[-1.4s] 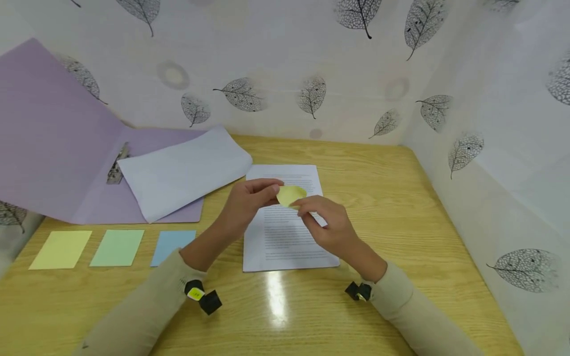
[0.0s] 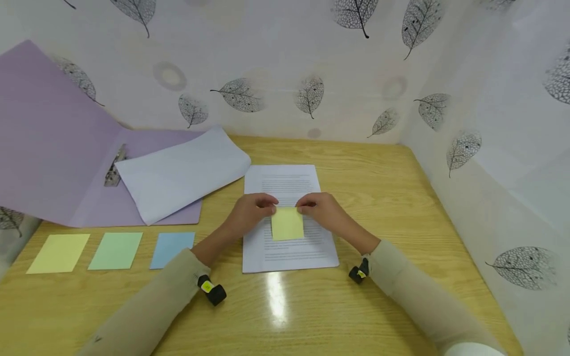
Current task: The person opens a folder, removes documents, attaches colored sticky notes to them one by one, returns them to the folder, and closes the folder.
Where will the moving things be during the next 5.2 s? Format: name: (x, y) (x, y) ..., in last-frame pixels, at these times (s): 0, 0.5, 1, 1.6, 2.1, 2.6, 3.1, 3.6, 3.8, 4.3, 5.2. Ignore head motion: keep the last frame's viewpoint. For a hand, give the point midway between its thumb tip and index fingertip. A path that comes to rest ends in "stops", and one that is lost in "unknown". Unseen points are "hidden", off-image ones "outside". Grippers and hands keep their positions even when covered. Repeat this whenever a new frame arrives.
left hand: (277, 206) (278, 207) (281, 202) (275, 203) (201, 176) (130, 167) (124, 170) (121, 160) (129, 158) (200, 179) (283, 232)
right hand: (296, 208) (298, 211) (294, 209) (308, 208) (314, 203) (319, 205) (319, 205) unknown

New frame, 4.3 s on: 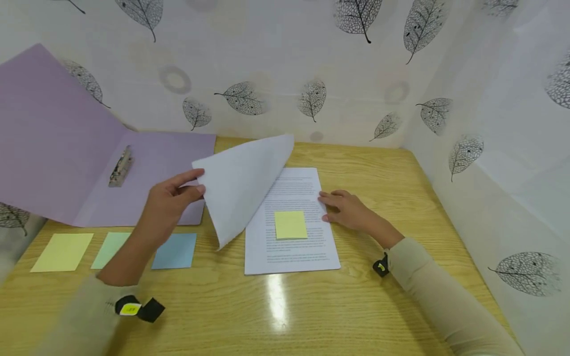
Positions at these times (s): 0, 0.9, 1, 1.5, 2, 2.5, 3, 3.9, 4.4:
stapled white printed document: (290, 219) (290, 218) (290, 218) (291, 219) (290, 219) (291, 218) (287, 212) (286, 201) (287, 198)
left hand: (203, 180) (284, 234) (287, 237) (266, 217) (253, 212) (246, 197) (249, 201) (242, 191) (200, 188)

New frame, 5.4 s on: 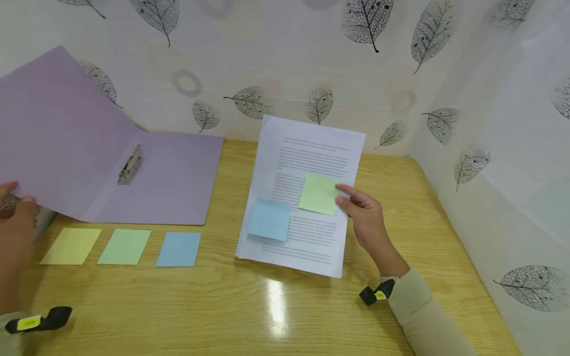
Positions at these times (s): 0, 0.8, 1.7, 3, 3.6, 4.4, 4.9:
stapled white printed document: (302, 197) (312, 199) (323, 202) (305, 214) stops
purple clip folder: hidden (143, 173) (227, 187) (241, 203) (240, 203) (239, 211) (239, 211)
right hand: (336, 192) (345, 193) (357, 195) (331, 202) (327, 201) stops

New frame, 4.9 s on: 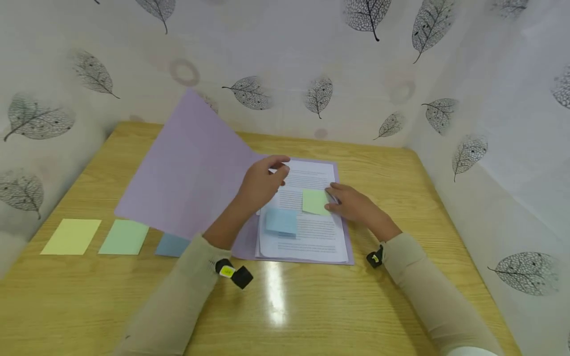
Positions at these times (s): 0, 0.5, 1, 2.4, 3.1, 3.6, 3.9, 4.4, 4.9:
left hand: (289, 164) (266, 157) (264, 165) (260, 186) (258, 196) (259, 205) (258, 204) (244, 189) (142, 183)

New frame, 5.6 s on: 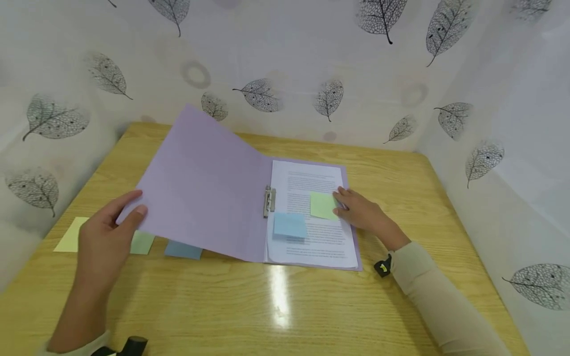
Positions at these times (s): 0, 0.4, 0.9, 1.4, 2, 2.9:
purple clip folder: (249, 203) (252, 200) (263, 201) (286, 196) (318, 198) (313, 206)
left hand: (141, 199) (166, 188) (225, 197) (276, 221) (284, 230) (289, 233)

